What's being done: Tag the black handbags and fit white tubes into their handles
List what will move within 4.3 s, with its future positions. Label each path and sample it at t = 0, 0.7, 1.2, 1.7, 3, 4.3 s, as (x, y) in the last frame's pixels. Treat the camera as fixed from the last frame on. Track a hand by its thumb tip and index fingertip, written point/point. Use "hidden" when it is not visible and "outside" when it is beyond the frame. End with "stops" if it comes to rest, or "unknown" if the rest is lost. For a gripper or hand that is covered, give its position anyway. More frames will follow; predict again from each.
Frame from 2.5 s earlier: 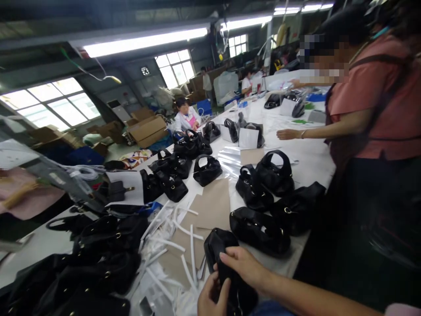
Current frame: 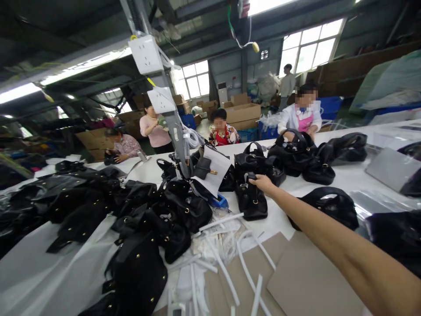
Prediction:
black handbag: (252, 200) outside hidden outside outside outside
right hand: (246, 181)/(249, 182) outside unknown

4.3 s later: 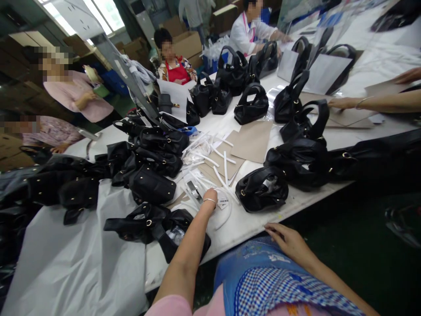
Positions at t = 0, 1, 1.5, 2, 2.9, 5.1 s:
small hang tag with string: hidden hidden (211, 189) (237, 202) (256, 202) (264, 213)
left hand: (214, 198)/(216, 196) (216, 201)/(217, 201) (210, 190)/(211, 189) (240, 200)/(239, 201) (244, 198)/(243, 193) unknown
right hand: (269, 231)/(264, 227) (268, 234)/(262, 231) (268, 229)/(262, 227) (240, 211)/(237, 191) (260, 205)/(256, 201) (264, 210)/(262, 210)

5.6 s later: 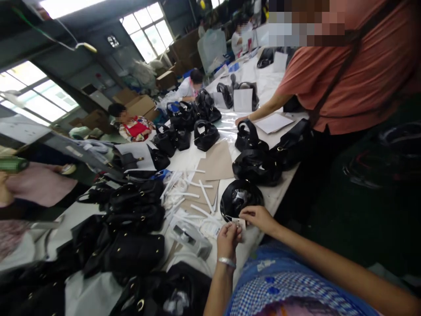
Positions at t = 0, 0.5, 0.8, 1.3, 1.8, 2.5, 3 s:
right hand: (241, 216)/(240, 218) (242, 219)/(240, 218) (241, 221)/(240, 221) (239, 222)/(238, 221) (239, 223)/(239, 222) (247, 225)/(245, 226) (238, 230)/(236, 216)

